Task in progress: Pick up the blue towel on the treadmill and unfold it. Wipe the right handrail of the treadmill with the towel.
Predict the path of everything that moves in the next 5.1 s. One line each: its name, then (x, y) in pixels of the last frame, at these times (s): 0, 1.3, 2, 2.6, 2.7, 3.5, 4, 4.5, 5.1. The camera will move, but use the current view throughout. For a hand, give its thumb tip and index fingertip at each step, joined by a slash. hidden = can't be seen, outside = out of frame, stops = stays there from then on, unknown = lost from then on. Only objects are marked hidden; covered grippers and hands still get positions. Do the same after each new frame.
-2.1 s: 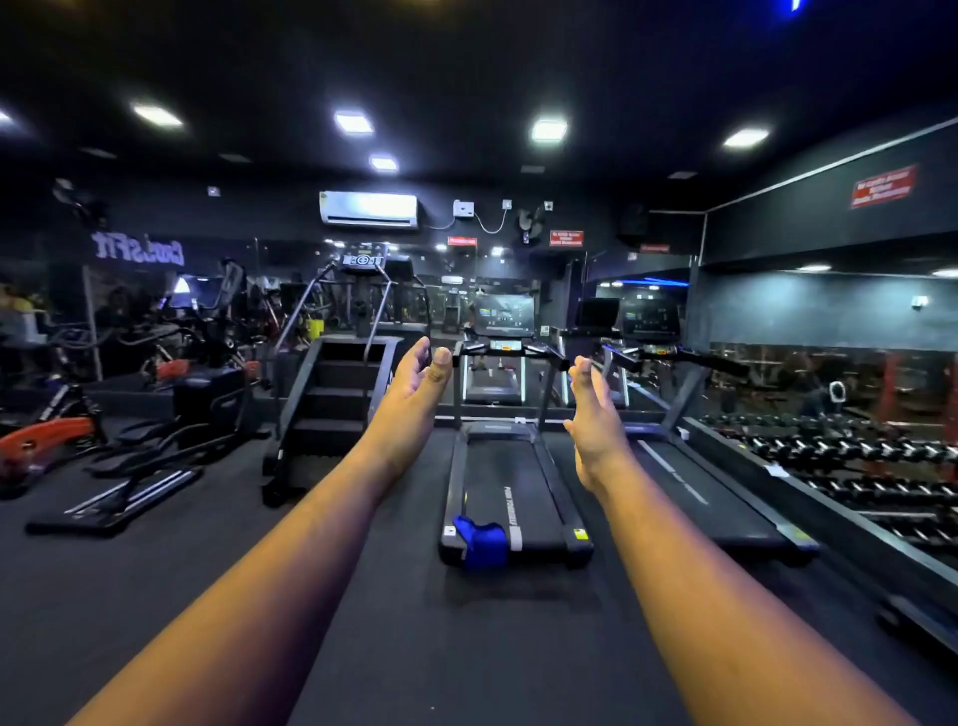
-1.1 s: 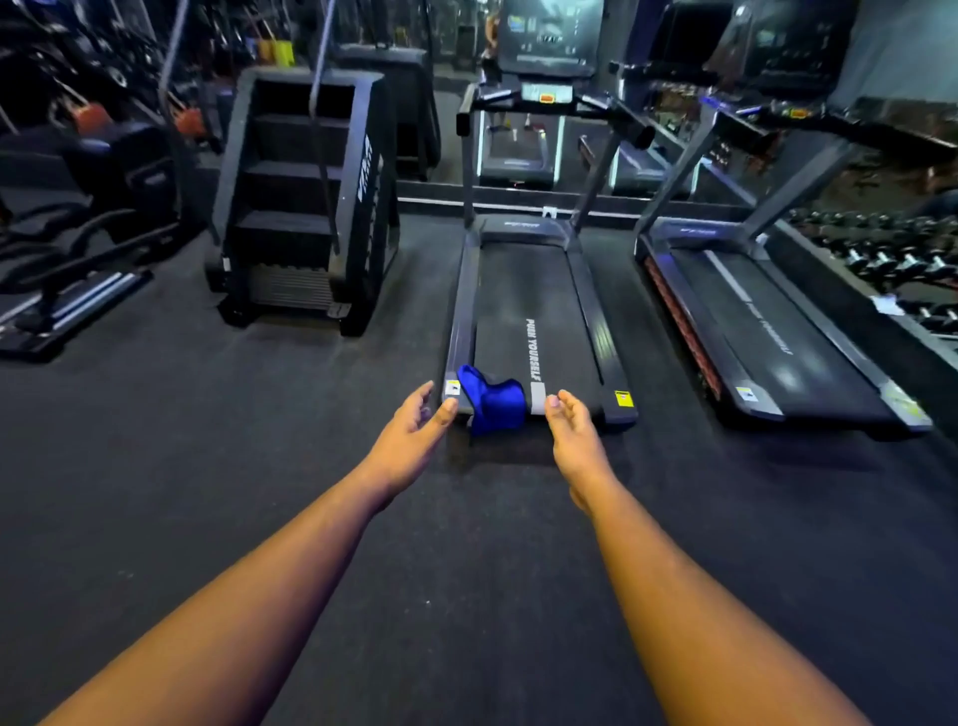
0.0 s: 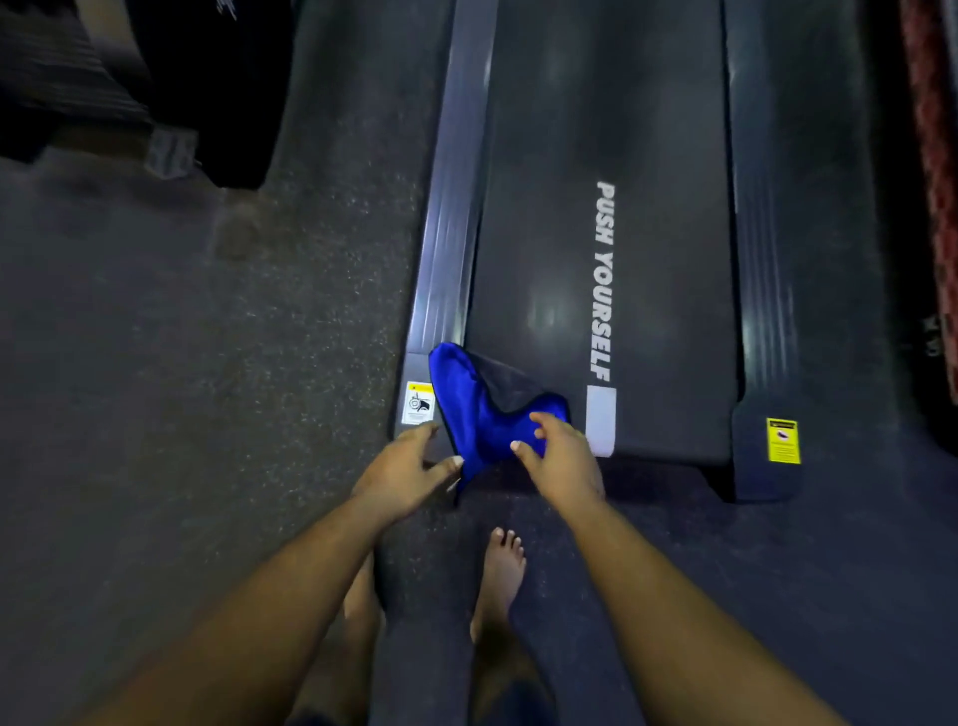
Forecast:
blue and gray towel: (486, 419) (279, 128) outside outside outside outside outside outside outside
left hand: (459, 460)/(436, 424) outside unknown
right hand: (513, 443)/(531, 413) outside unknown

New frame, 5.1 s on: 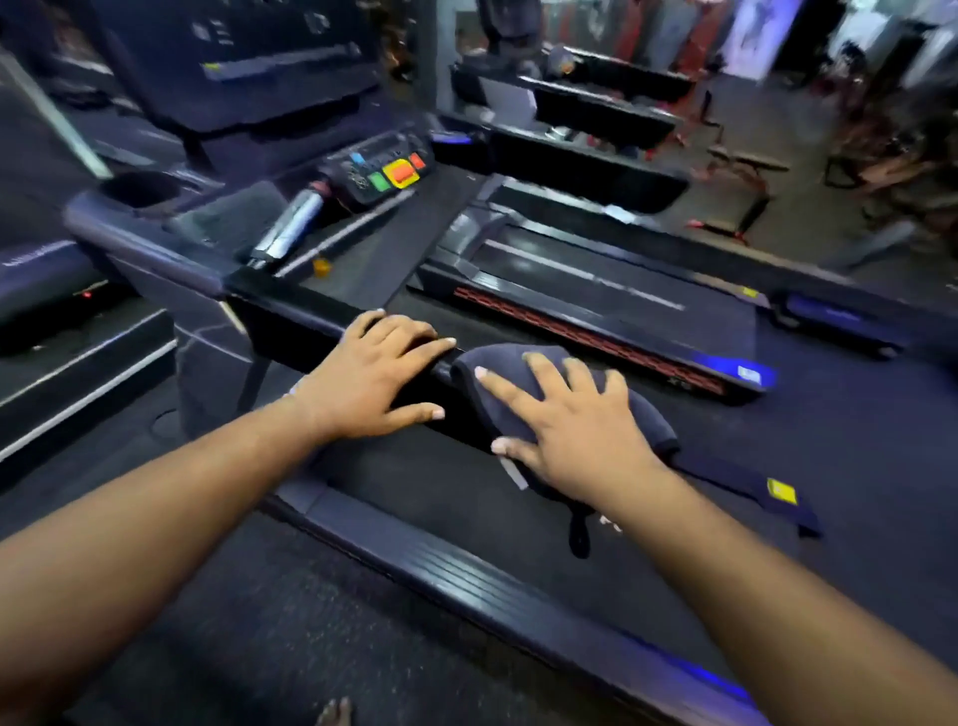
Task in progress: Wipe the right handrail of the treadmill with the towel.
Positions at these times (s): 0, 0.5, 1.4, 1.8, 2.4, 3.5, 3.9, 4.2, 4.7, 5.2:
blue and gray towel: (557, 412) (551, 419) (479, 381) (511, 396) (484, 399) (577, 419) (542, 416) (454, 380) (434, 383) (448, 377)
left hand: (442, 408)/(443, 341) (428, 405)/(474, 338) (315, 380)/(420, 314) (319, 386)/(424, 327) (316, 382)/(431, 335) (324, 383)/(433, 329) (322, 380)/(429, 320) (325, 365)/(427, 309) (272, 357)/(378, 307) (271, 354)/(380, 295)
right hand: (500, 443)/(495, 366) (506, 377)/(535, 354) (454, 358)/(513, 358) (497, 359)/(555, 372) (473, 362)/(529, 414) (566, 373)/(608, 378) (540, 384)/(603, 400) (430, 346)/(488, 362) (433, 358)/(475, 404) (447, 343)/(487, 335)

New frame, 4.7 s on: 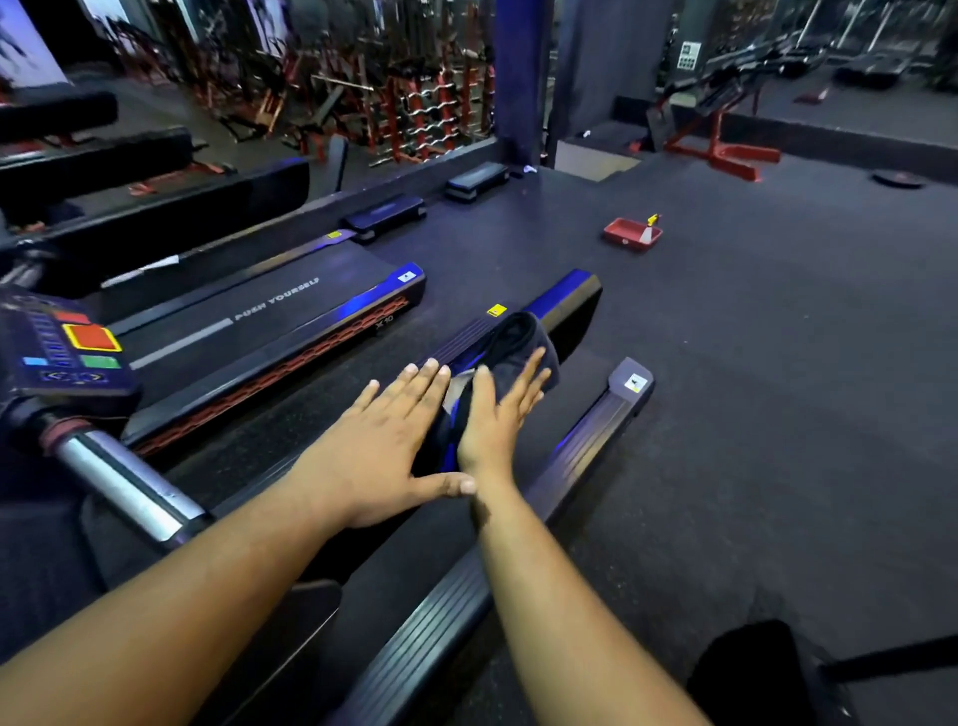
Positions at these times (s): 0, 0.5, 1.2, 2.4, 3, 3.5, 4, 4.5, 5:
blue and gray towel: (504, 374) (502, 363) (425, 429) (437, 445) (402, 462) (378, 465) (393, 456) (493, 381) (523, 356)
left hand: (471, 486)/(444, 367) (467, 486)/(426, 363) (377, 572)/(330, 417) (322, 608)/(323, 441) (330, 596)/(316, 439) (340, 589)/(309, 435) (352, 567)/(306, 419) (462, 496)/(428, 377) (481, 482)/(447, 364)
right hand: (487, 361)/(546, 344) (479, 344)/(481, 315) (374, 441)/(385, 400) (421, 441)/(476, 428) (348, 463)/(396, 412) (318, 495)/(331, 442) (347, 473)/(363, 419) (457, 377)/(492, 337) (474, 357)/(510, 321)

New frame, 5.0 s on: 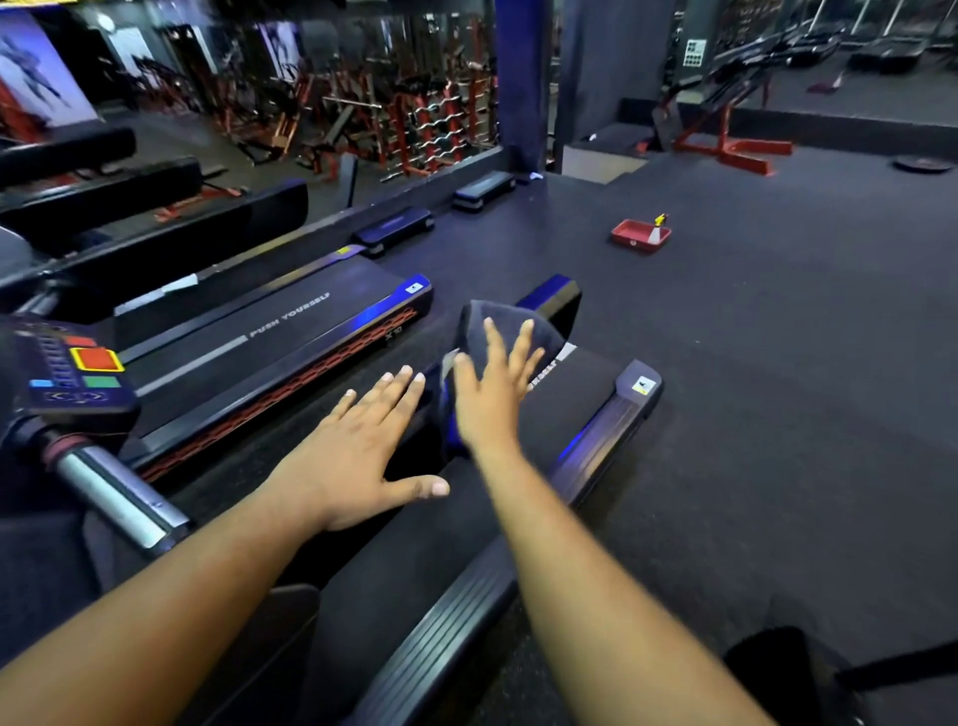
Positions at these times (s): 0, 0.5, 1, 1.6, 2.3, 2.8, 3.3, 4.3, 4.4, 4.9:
blue and gray towel: (498, 362) (509, 353) (421, 412) (292, 538) outside outside outside outside outside outside
left hand: (445, 486)/(418, 373) (443, 482)/(413, 373) (343, 564)/(305, 430) outside/(112, 547) outside outside outside outside outside outside
right hand: (449, 365)/(486, 328) (483, 351)/(529, 328) (364, 427)/(379, 395) (236, 530)/(275, 471) outside outside outside outside outside outside

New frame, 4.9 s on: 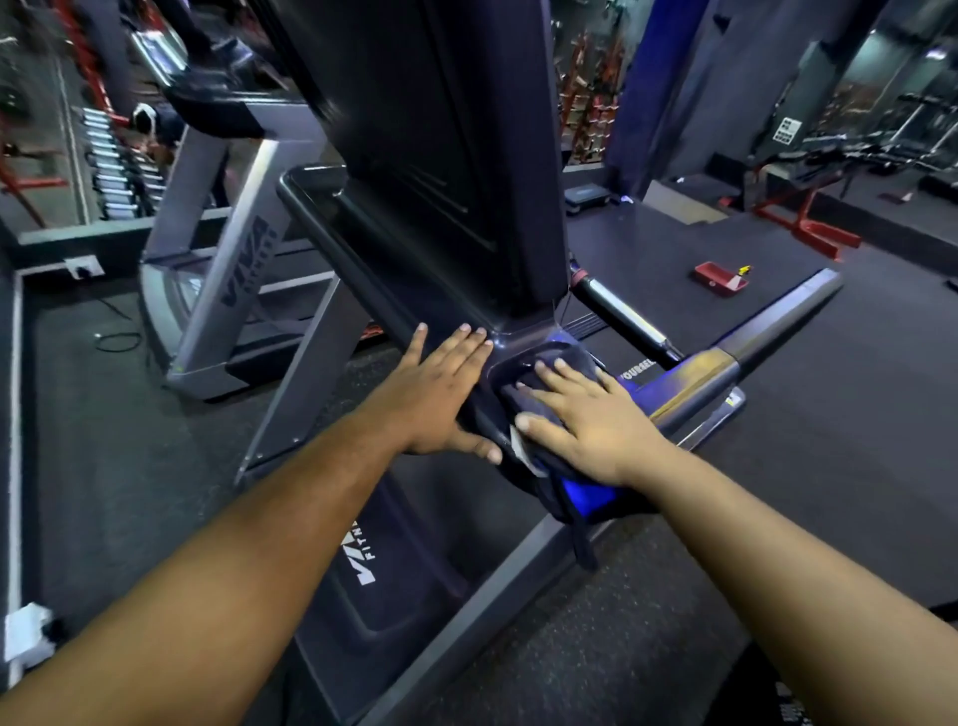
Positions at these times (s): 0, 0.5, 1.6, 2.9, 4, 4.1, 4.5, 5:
blue and gray towel: (566, 427) (538, 449) (597, 414) (569, 431) (573, 406) (575, 415) (527, 435) (553, 444)
left hand: (505, 455)/(485, 332) (484, 464)/(482, 334) (470, 469)/(484, 333) (465, 463)/(485, 335) (469, 467)/(486, 335) (469, 466)/(487, 336) (466, 449)/(484, 335) (463, 464)/(485, 337)
right hand: (519, 425)/(518, 378) (504, 439)/(526, 407) (543, 393)/(558, 341) (521, 435)/(546, 427) (521, 391)/(532, 353) (519, 419)/(539, 379) (495, 426)/(521, 407) (519, 450)/(539, 395)

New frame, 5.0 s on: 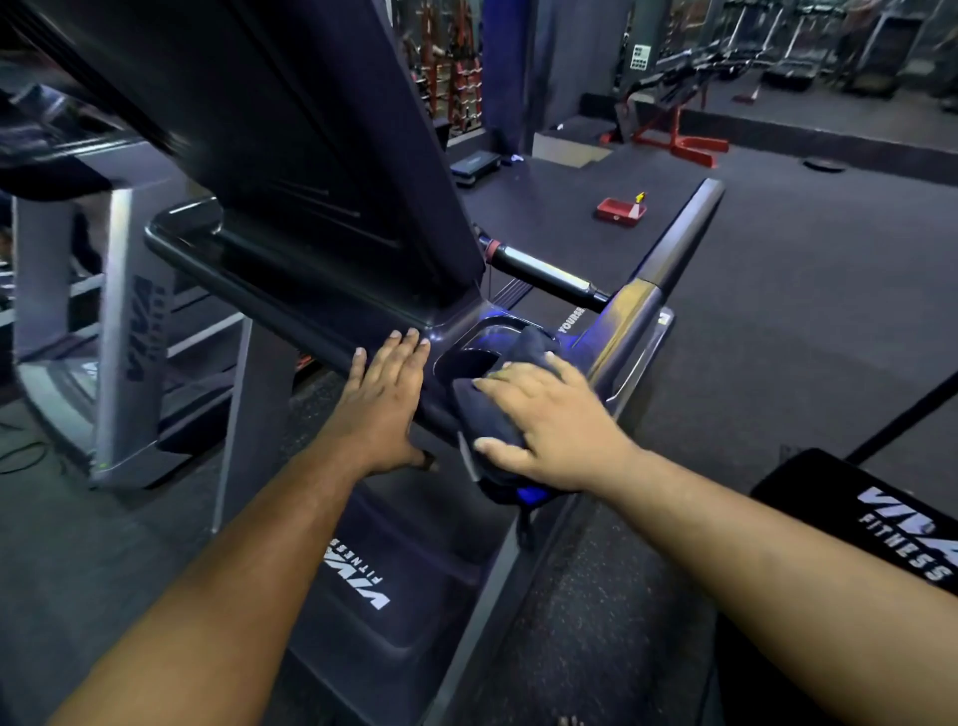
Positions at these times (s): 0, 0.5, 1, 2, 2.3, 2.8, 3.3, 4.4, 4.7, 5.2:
blue and gray towel: (516, 419) (545, 398) (602, 364) (632, 315) (622, 304) (554, 282) (538, 277) (674, 246) (660, 294) (601, 361)
left hand: (437, 467)/(418, 336) (465, 462)/(418, 327) (620, 395)/(544, 304) (637, 353)/(561, 282) (653, 331)/(569, 272) (666, 320)/(575, 273) (664, 316)/(567, 272) (680, 325)/(578, 257) (671, 370)/(554, 294) (641, 434)/(516, 350)
right hand: (486, 437)/(489, 377) (516, 414)/(514, 355) (586, 393)/(574, 333) (592, 302)/(582, 265) (594, 299)/(565, 267) (547, 294)/(516, 242) (535, 286)/(531, 249) (649, 235)/(599, 219) (616, 310)/(585, 305) (597, 381)/(550, 333)

